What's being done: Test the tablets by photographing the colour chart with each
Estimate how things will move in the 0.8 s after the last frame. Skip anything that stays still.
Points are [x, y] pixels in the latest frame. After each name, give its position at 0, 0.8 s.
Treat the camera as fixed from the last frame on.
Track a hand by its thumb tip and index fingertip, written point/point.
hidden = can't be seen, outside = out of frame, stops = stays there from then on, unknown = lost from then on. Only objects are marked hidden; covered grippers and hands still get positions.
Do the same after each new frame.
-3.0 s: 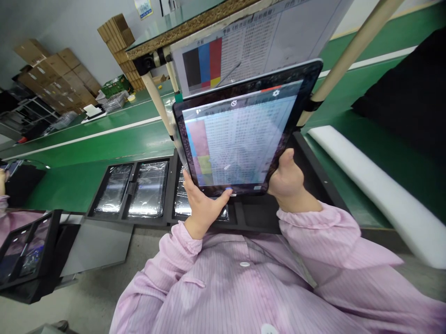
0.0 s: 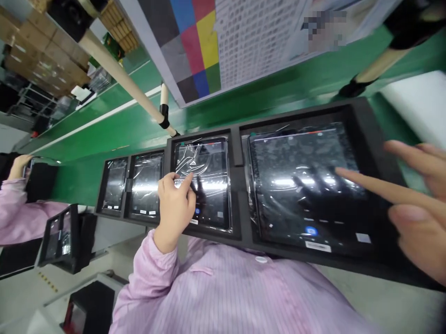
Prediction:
left hand: [186, 188]/[193, 176] [201, 196]/[211, 185]
right hand: [395, 210]/[356, 173] [387, 204]/[348, 190]

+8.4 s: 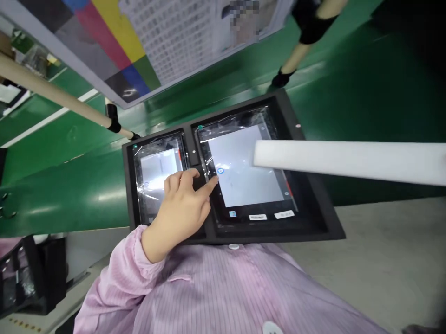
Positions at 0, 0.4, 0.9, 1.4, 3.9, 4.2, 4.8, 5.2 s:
black tablet: [159, 176] [159, 176] [159, 176] [159, 176] [181, 164] [194, 154] stops
left hand: [201, 196]/[215, 179] [201, 188]/[208, 169] [133, 177]/[134, 159] [136, 165]/[139, 153] [186, 204]/[118, 200] [188, 205]/[119, 206] stops

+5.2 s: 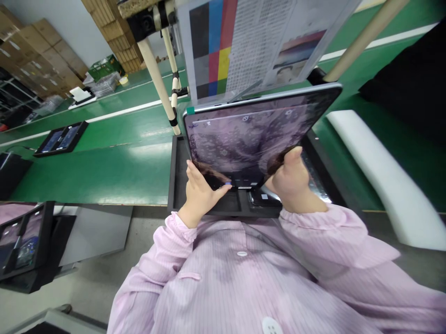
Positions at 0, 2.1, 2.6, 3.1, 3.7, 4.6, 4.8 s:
black tablet: [247, 139] [197, 171] [184, 172] stops
black tablet: [314, 183] [314, 183] [317, 163] [394, 133] [255, 138] [262, 139] [263, 139]
left hand: [230, 185]/[185, 163] [179, 158]/[175, 151] unknown
right hand: [297, 144]/[260, 149] [312, 171]/[309, 170] [324, 151]/[307, 159] [364, 154]/[330, 118] [294, 148]/[266, 157] [299, 157]/[283, 167] [299, 153]/[283, 166]

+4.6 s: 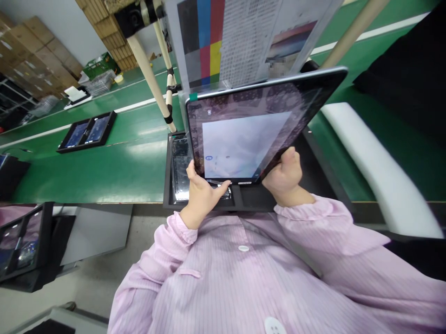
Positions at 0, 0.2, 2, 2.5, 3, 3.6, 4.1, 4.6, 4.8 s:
right hand: [290, 150]/[276, 160] [290, 146]/[276, 160] [282, 140]/[274, 160] unknown

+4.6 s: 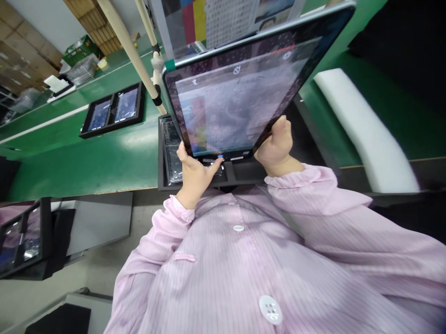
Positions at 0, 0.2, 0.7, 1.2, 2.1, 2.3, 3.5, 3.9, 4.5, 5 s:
black tablet: [239, 99] [239, 98] [240, 97] [241, 97] [239, 97] [238, 95] [280, 130] [262, 125] stops
black two-slot tray with tablets: [113, 110] [113, 110] [113, 110] [113, 110] [113, 110] [113, 110] [113, 110] [158, 88] [141, 100] [113, 145]
left hand: [219, 157]/[182, 142] [220, 157]/[183, 142] [206, 153]/[182, 141] [220, 156]/[182, 141] [221, 157]/[183, 140] [218, 156]/[181, 139] [247, 135]/[236, 124] [149, 119]/[147, 110] [136, 119]/[133, 119] [115, 169]/[112, 169]
right hand: [288, 115]/[267, 128] [287, 112]/[267, 128] [285, 116]/[266, 128] [287, 112]/[262, 125] [285, 110]/[263, 128] [283, 106]/[262, 128] [346, 49]/[303, 71] [353, 72]/[352, 50] unknown

